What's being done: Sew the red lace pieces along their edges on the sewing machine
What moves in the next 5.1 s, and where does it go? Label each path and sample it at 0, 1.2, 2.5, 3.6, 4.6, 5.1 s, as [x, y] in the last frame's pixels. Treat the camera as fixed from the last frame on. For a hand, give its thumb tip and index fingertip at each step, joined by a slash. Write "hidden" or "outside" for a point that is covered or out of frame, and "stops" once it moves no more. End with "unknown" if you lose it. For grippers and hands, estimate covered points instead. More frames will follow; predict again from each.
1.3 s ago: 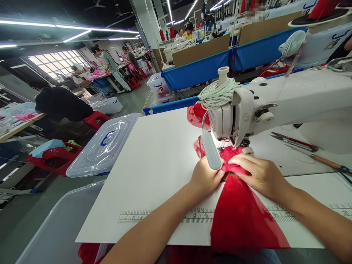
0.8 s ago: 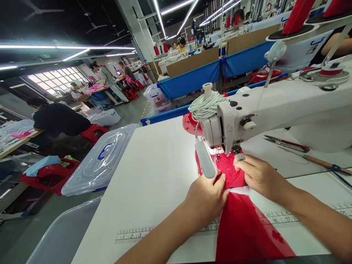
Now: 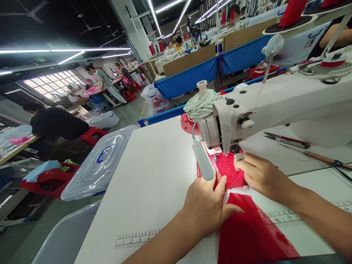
red lace piece: [224, 169] [221, 166] [212, 157] [209, 155] [197, 149] [190, 162]
red lace piece: [250, 231] [250, 231] [243, 222] [244, 220] [236, 216] [236, 224]
left hand: [246, 215]/[225, 178] [246, 213]/[222, 173] [247, 206]/[223, 169] [251, 209]/[223, 173] [199, 144]/[200, 140] [191, 174]/[180, 180]
right hand: [250, 168]/[240, 177] [241, 162]/[237, 172] [237, 172]/[228, 174] [238, 169]/[230, 174] [241, 160]/[229, 162] [239, 165]/[228, 167]

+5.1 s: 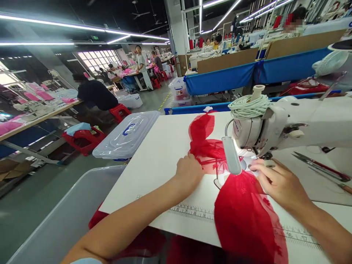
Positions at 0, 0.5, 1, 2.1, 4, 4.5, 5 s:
red lace piece: [210, 155] [213, 166] [215, 167] [224, 170] [233, 173] [232, 172] [212, 145]
red lace piece: [201, 127] [201, 127] [201, 127] [201, 127] [201, 127] [201, 127] [197, 120]
left hand: [209, 166]/[197, 169] [212, 147]/[209, 152] [218, 149]/[207, 149] [219, 150]/[220, 151] [223, 154]/[211, 161] [222, 156]/[213, 163] [203, 133]/[199, 128]
right hand: [261, 172]/[249, 170] [213, 198]/[208, 184] [221, 198]/[215, 194] [224, 193]/[222, 198] unknown

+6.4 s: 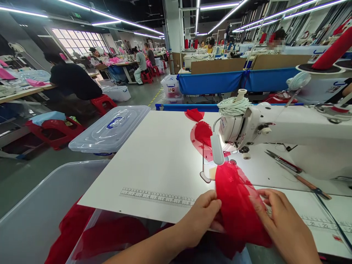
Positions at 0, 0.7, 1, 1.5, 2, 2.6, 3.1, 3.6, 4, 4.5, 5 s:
red lace piece: [241, 204] [230, 204] [233, 207] [232, 205] [231, 204] [235, 207] [235, 206] [235, 206] [235, 203] stops
left hand: [227, 201]/[225, 207] [231, 182]/[223, 181] [215, 179]/[220, 167] [211, 176]/[211, 179] [214, 168]/[217, 173] [238, 192]/[223, 169] [237, 190]/[222, 167] [236, 189]/[220, 168] [234, 187]/[222, 164] [233, 186]/[220, 176] [232, 195]/[224, 170]
right hand: [254, 198]/[256, 196] [231, 199]/[224, 199] [240, 182]/[232, 176] [230, 180]/[221, 179] [236, 181]/[229, 182] [235, 179]/[228, 178] [233, 175]/[228, 176] [233, 175]/[227, 176] [233, 175]/[228, 176] [239, 179]/[226, 175] [244, 179]/[232, 178]

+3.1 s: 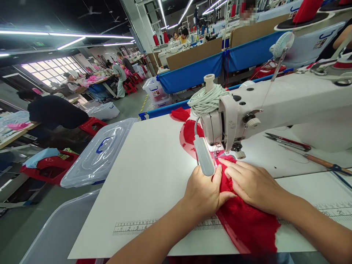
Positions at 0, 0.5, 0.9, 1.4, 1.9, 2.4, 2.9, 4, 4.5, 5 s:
red lace piece: [245, 213] [245, 212] [244, 209] [245, 208] [246, 208] [245, 206] [243, 203] [242, 201] [238, 196] [238, 197]
left hand: [241, 198]/[220, 169] [240, 196]/[218, 170] [236, 194]/[220, 165] [234, 198]/[220, 181] [236, 207]/[222, 172] [234, 204]/[221, 171] [230, 197]/[220, 167] [242, 208]/[223, 171] [235, 196]/[219, 166] [232, 191]/[221, 173]
right hand: [234, 177]/[229, 178] [234, 176]/[228, 178] [234, 176]/[229, 178] [242, 180]/[226, 178] [247, 178]/[233, 181] [248, 178]/[232, 179] [246, 173]/[227, 171] [247, 174]/[230, 177] [244, 171]/[227, 171] [249, 173]/[236, 181]

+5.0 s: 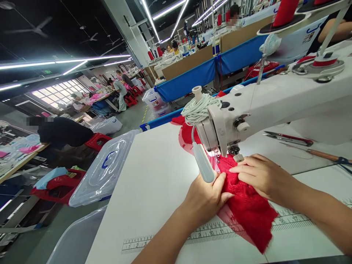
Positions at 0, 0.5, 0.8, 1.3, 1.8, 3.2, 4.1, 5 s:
red lace piece: [244, 201] [246, 201] [243, 198] [240, 194] [244, 190] [239, 185] stops
left hand: [236, 196]/[224, 177] [249, 215]/[226, 177] [248, 209]/[225, 174] [246, 206]/[225, 172] [240, 199]/[226, 187] [242, 203]/[226, 176] [244, 206]/[226, 181] [245, 208]/[225, 174]
right hand: [253, 175]/[241, 184] [250, 172]/[243, 184] [248, 172]/[242, 183] [249, 172]/[236, 174] [276, 177]/[260, 182] [239, 188]/[244, 183] [236, 181]/[239, 179] [236, 181]/[240, 180]

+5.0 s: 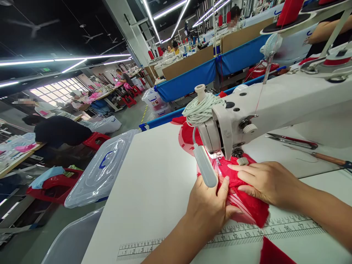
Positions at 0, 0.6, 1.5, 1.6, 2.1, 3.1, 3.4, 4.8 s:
red lace piece: [239, 187] [237, 186] [238, 186] [238, 186] [237, 184] [237, 182] [231, 174] [233, 160]
left hand: [249, 214]/[227, 178] [241, 203]/[224, 173] [246, 210]/[226, 178] [247, 211]/[227, 178] [245, 210]/[225, 174] [217, 192]/[222, 203] [217, 171]/[221, 177] [227, 168]/[218, 173]
right hand: [239, 185]/[242, 183] [236, 178]/[242, 179] [244, 180]/[236, 181] [244, 180]/[235, 180] [242, 177]/[234, 176] unknown

